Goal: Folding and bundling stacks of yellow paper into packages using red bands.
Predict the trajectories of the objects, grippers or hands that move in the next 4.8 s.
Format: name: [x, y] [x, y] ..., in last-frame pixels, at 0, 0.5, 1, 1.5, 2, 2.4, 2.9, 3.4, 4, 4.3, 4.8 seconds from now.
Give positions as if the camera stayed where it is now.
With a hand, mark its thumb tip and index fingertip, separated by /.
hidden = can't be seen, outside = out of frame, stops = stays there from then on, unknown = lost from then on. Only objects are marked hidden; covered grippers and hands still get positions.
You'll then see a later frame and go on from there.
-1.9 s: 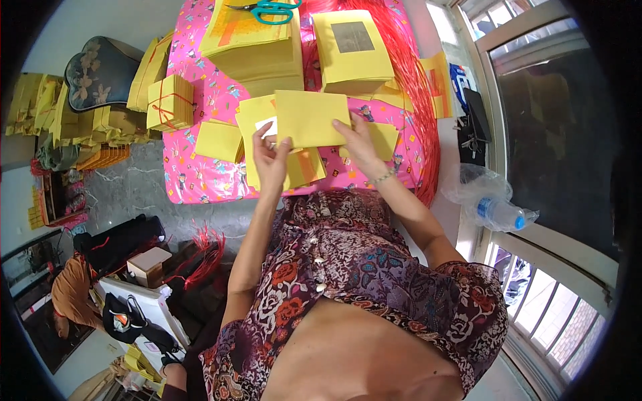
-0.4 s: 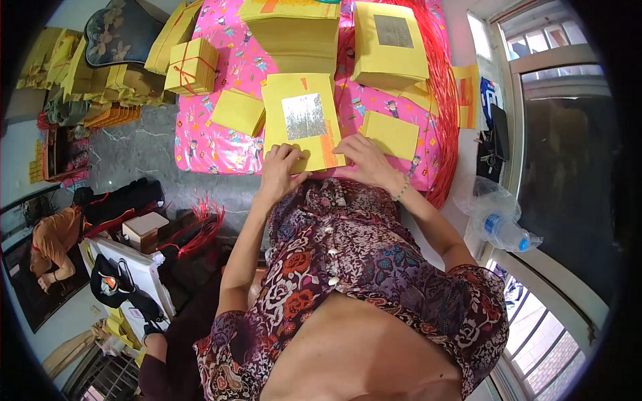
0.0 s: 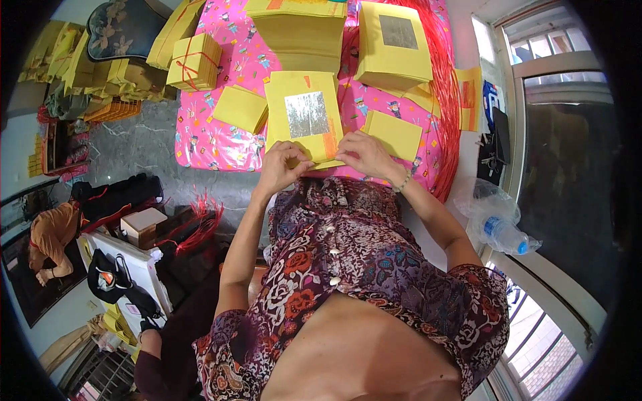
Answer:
yellow paper sheet with silver foil: [306, 116] [306, 116] [306, 116] [304, 105] [301, 93] [297, 94] [296, 93] [297, 94] stops
left hand: [310, 165]/[303, 159] [310, 161]/[302, 159] [310, 160]/[302, 159] [305, 151]/[299, 134] [322, 136]/[315, 105] unknown
right hand: [339, 160]/[344, 155] [339, 154]/[344, 153] [338, 154]/[344, 153] [337, 116]/[342, 116] [322, 72]/[327, 71] [296, 81]/[293, 78] [295, 81]/[293, 80] [294, 81]/[292, 81] [316, 117]/[319, 114] [318, 120]/[321, 115] [313, 123]/[318, 117]

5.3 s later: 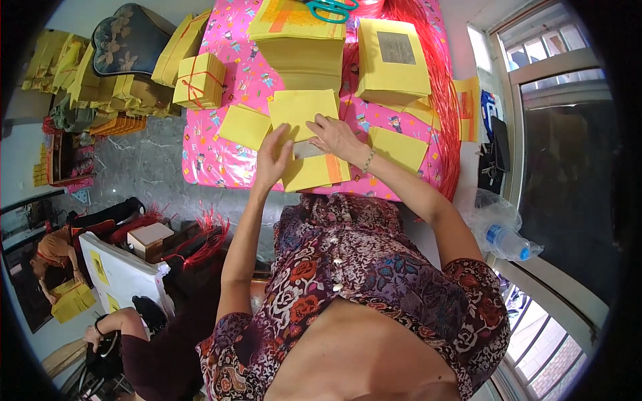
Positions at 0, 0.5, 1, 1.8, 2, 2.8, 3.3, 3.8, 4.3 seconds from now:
yellow paper sheet with silver foil: [304, 113] [305, 112] [387, 124] [399, 150] stops
yellow paper sheet with silver foil: [310, 157] [310, 157] [310, 157] [310, 157] [310, 157] [309, 137] stops
left hand: [292, 144]/[284, 126] [277, 129]/[259, 120] [324, 143]/[310, 121] [294, 161]/[294, 150] [299, 169]/[296, 157] [311, 189]/[308, 171] [310, 186]/[306, 174] [310, 185]/[305, 174] [306, 174]/[302, 170]
right hand: [313, 140]/[314, 127] [311, 136]/[310, 121] [385, 131]/[383, 122] [405, 157]/[416, 153] [409, 156]/[423, 152] [346, 182]/[345, 170] [342, 171]/[347, 168] [341, 168]/[346, 168] [346, 169]/[353, 157]

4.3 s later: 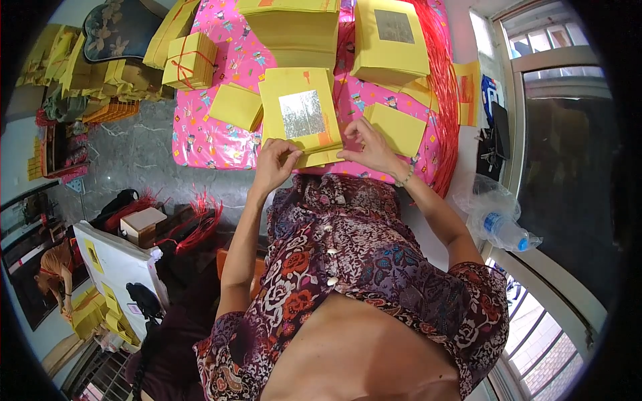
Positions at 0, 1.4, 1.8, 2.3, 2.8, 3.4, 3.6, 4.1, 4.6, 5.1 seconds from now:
yellow paper sheet with silver foil: [301, 114] [301, 112] [300, 112] [300, 112] [300, 109] [297, 103] [296, 98] [296, 89] stops
left hand: [298, 154]/[295, 151] [307, 153]/[306, 147] [307, 151]/[305, 145] [309, 153]/[309, 140] [297, 149]/[309, 128] [303, 142]/[310, 115] [317, 145]/[316, 116] [319, 127]/[311, 96] [322, 128]/[312, 99] [325, 133]/[305, 105]
right hand: [341, 149]/[348, 137] [333, 136]/[336, 133] [333, 135]/[335, 133] [333, 133]/[335, 132] [332, 126]/[335, 118] [330, 113]/[334, 108] [327, 92]/[331, 89] [323, 74]/[326, 68] [296, 83]/[288, 77] [293, 79]/[288, 78]

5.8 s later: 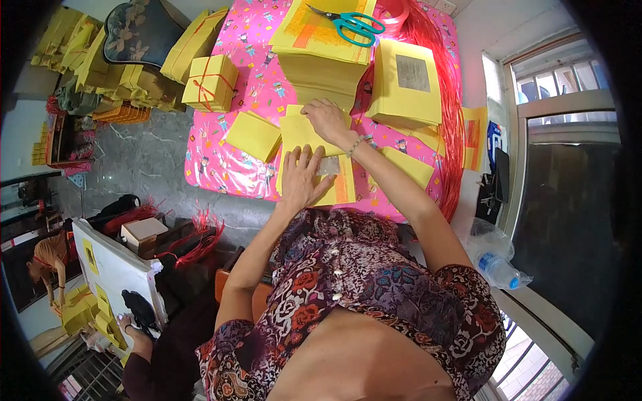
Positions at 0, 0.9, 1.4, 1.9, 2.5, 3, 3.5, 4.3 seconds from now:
yellow paper sheet with silver foil: [311, 130] [319, 130] [318, 130] [319, 131] [359, 137] [416, 173] [410, 174] [410, 174]
left hand: [332, 176]/[320, 148] [326, 187]/[315, 153] [316, 187]/[309, 153] [285, 143]/[275, 136] [311, 148]/[299, 128] [320, 168]/[317, 152] [308, 178]/[309, 169] [318, 204]/[318, 186]
right hand: [308, 115]/[305, 113] [326, 154]/[330, 150] [321, 157]/[326, 151] [321, 155]/[321, 144] [364, 150]/[373, 136] [415, 183]/[419, 178] [411, 185]/[423, 181] [341, 155]/[342, 138]

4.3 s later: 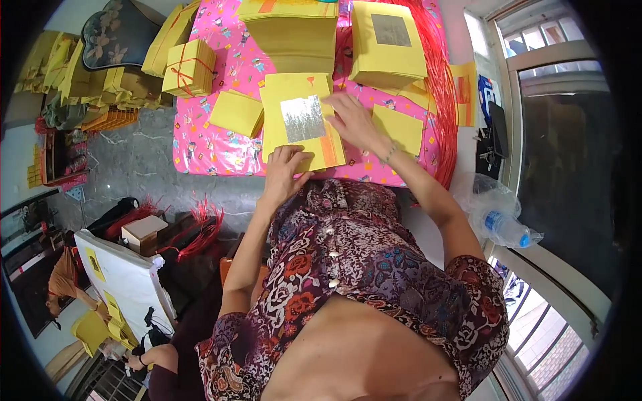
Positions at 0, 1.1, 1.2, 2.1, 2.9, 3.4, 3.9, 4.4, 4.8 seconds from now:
yellow paper sheet with silver foil: [303, 119] [302, 120] [303, 120] [304, 118] [303, 118] [303, 118] [296, 102] [291, 92] [288, 88]
left hand: [310, 174]/[307, 155] [310, 172]/[307, 150] [310, 170]/[305, 146] [295, 165]/[268, 146] [311, 165]/[306, 160] [311, 161]/[305, 159] [314, 159]/[318, 139] [325, 141]/[310, 110] [326, 141]/[312, 112]
right hand: [327, 121]/[326, 103] [303, 90]/[298, 76] [305, 89]/[301, 74] [337, 166]/[347, 141] [339, 160]/[342, 154] [339, 153]/[342, 150] [330, 106]/[334, 105] [317, 79]/[320, 77] [295, 89]/[292, 84]

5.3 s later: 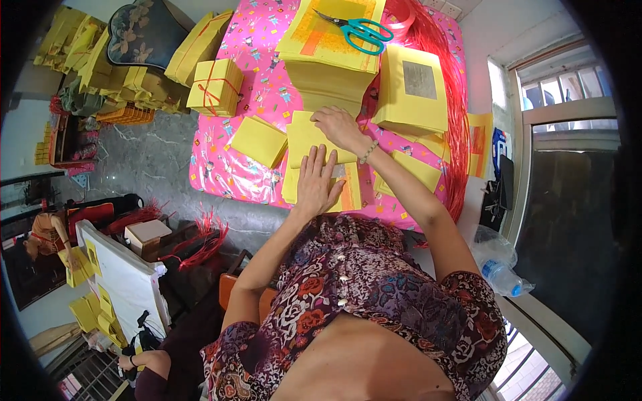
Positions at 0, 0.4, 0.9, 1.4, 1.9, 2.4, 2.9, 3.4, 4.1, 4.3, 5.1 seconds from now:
yellow paper sheet with silver foil: [319, 136] [318, 136] [318, 136] [318, 135] [326, 140] [322, 136] [322, 137] [319, 134] [328, 129] [368, 141] [400, 170]
left hand: [343, 181]/[333, 151] [344, 179]/[331, 151] [341, 182]/[327, 156] [339, 183]/[325, 156] [342, 191]/[330, 160] [328, 193]/[322, 161] [327, 190]/[321, 162] [294, 154]/[284, 144] [297, 152]/[285, 139] [329, 166]/[320, 150] [311, 191]/[310, 182]
right hand: [319, 126]/[315, 121] [318, 124]/[315, 121] [319, 124]/[316, 119] [336, 160]/[337, 156] [342, 161]/[345, 157] [332, 161]/[338, 157] [332, 162]/[338, 159] [329, 162]/[331, 151] [358, 142]/[360, 135] [396, 154]/[394, 147] [417, 181]/[425, 180]

